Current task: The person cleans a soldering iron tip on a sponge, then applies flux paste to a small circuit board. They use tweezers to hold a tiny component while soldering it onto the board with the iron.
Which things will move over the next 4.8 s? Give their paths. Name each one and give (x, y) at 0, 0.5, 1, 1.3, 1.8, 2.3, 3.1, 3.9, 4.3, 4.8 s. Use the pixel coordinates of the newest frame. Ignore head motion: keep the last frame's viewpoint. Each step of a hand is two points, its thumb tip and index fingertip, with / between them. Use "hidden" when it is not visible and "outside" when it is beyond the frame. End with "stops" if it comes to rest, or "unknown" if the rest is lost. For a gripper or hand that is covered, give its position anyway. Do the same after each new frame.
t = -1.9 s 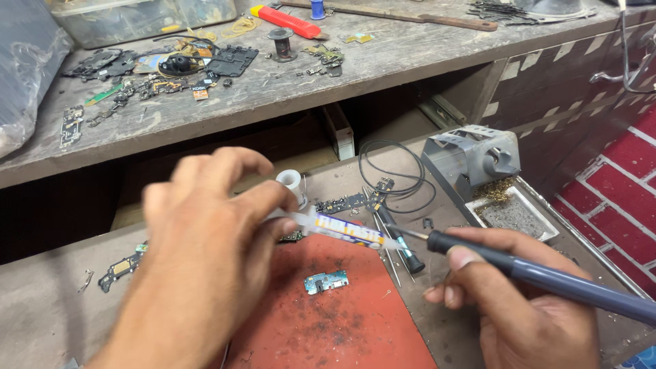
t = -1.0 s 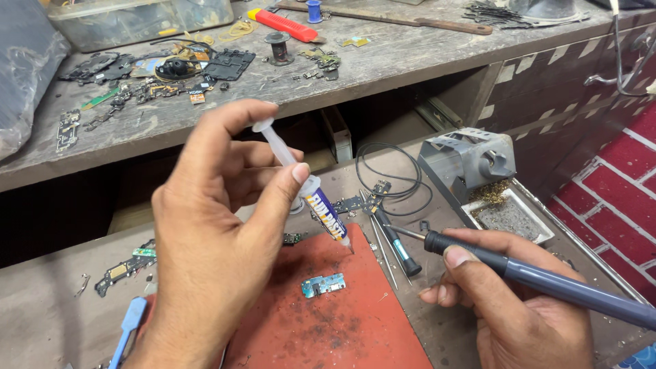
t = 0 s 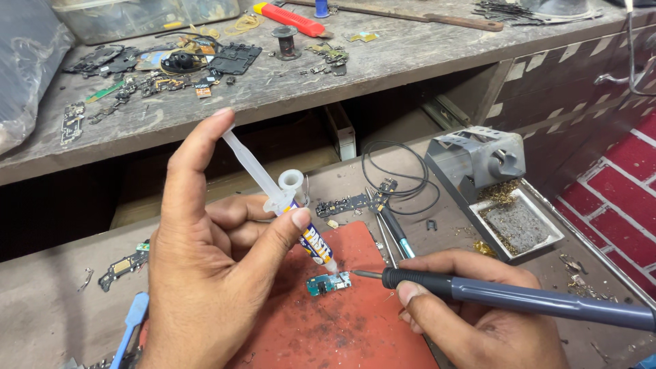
left hand: (299, 219)/(223, 117) (305, 225)/(238, 126) (305, 222)/(239, 123) (293, 224)/(221, 125) (291, 231)/(225, 134) (292, 228)/(225, 132) (301, 225)/(231, 131) stops

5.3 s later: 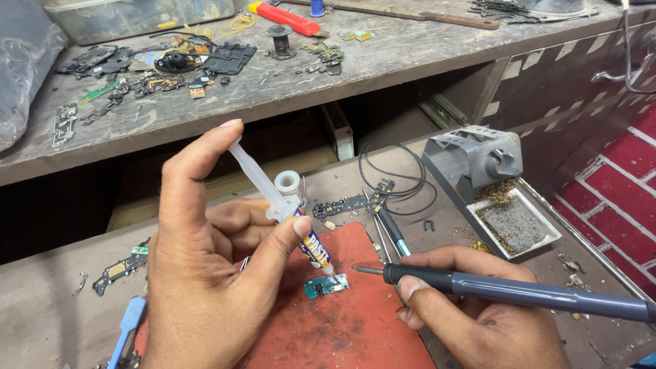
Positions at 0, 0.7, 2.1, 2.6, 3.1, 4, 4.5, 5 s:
flux paste syringe: (285, 209) (263, 207) (281, 214) (285, 216) (279, 213) (267, 213) stops
left hand: (299, 226)/(228, 131) (278, 223)/(204, 127) (294, 230)/(235, 127) (299, 235)/(241, 131) (294, 232)/(228, 124) (283, 230)/(215, 131) (286, 233)/(221, 131) (280, 229)/(216, 130)

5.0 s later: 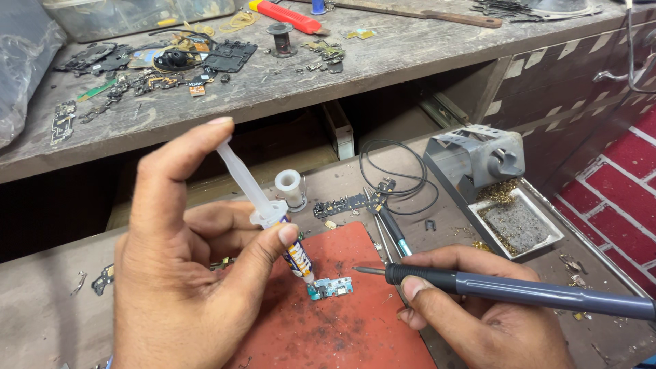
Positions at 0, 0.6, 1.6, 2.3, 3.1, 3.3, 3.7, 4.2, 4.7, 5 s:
blue-gray soldering iron: (501, 289) (501, 288) (499, 289) (501, 290) (503, 288) (502, 288) (501, 289) (505, 287) (519, 278) (525, 280)
flux paste syringe: (270, 213) (273, 216) (267, 212) (271, 214) (280, 172) (268, 180) (294, 213) (303, 233) stops
left hand: (281, 227)/(216, 126) (289, 233)/(225, 129) (283, 229)/(215, 128) (288, 231)/(222, 130) (284, 174)/(201, 118) (272, 176)/(219, 179) (294, 223)/(248, 240) (300, 255)/(285, 239) (295, 242)/(297, 217) (292, 231)/(296, 207)
right hand: (413, 285)/(411, 272) (413, 285)/(412, 271) (413, 287)/(410, 273) (414, 286)/(412, 273) (415, 284)/(411, 270) (411, 285)/(410, 271) (411, 283)/(410, 271) (416, 282)/(412, 269) (433, 265)/(427, 272) (441, 262)/(433, 260)

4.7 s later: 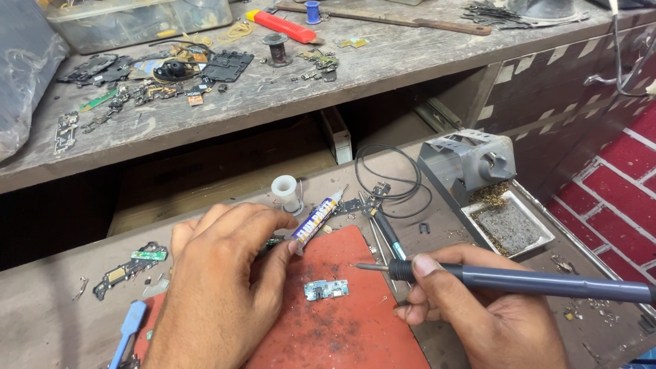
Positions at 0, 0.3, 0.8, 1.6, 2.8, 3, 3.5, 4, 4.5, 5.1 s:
blue-gray soldering iron: (509, 280) (515, 282) (538, 276) (525, 281) (523, 283) (524, 283) (523, 283) (505, 299) (496, 297) (478, 278)
flux paste syringe: (300, 238) (299, 240) (309, 227) stops
metal tweezers: (226, 344) (226, 344) (226, 344) (233, 299) (329, 212) (316, 216) (324, 226) (303, 237) (296, 251) (295, 257)
left hand: (290, 249)/(292, 225) (287, 239)/(291, 216) (305, 237)/(304, 224) (229, 363)/outside (283, 255)/(317, 192) (263, 266)/(301, 215) (317, 247)/(328, 201) (317, 260)/(315, 246) (321, 280)/(302, 267) (317, 279)/(307, 271)
right hand: (426, 269)/(421, 276) (434, 266)/(426, 264) (477, 245)/(451, 250) (459, 255)/(446, 258) (455, 257)/(440, 256) (455, 258)/(440, 258) (452, 257)/(439, 256) (421, 286)/(417, 264) (406, 297)/(407, 275) (388, 280)/(388, 263)

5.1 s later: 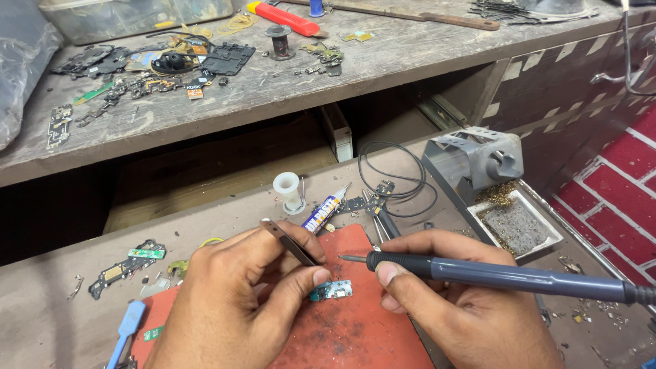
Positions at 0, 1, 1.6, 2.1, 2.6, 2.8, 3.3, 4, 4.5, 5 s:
blue-gray soldering iron: (482, 275) (492, 280) (493, 280) (496, 282) (498, 287) (499, 290) (498, 292) (497, 287) stops
metal tweezers: (298, 250) (325, 267) (290, 240) (282, 211) (307, 244) (308, 245) (305, 245) stops
small blue circuit board: (330, 290) (338, 276) stops
left hand: (319, 273)/(309, 265) (318, 292)/(312, 269) (285, 261)/(276, 240) (297, 236)/(305, 216) (326, 261)/(310, 257) (326, 262)/(314, 258) (324, 261)/(313, 260) (320, 259)/(311, 258) stops
right hand: (391, 275)/(390, 259) (402, 270)/(401, 257) (402, 271)/(401, 257) (405, 272)/(404, 258) (406, 283)/(405, 268) (404, 289)/(407, 275) (405, 291)/(404, 274) (404, 287)/(403, 275) stops

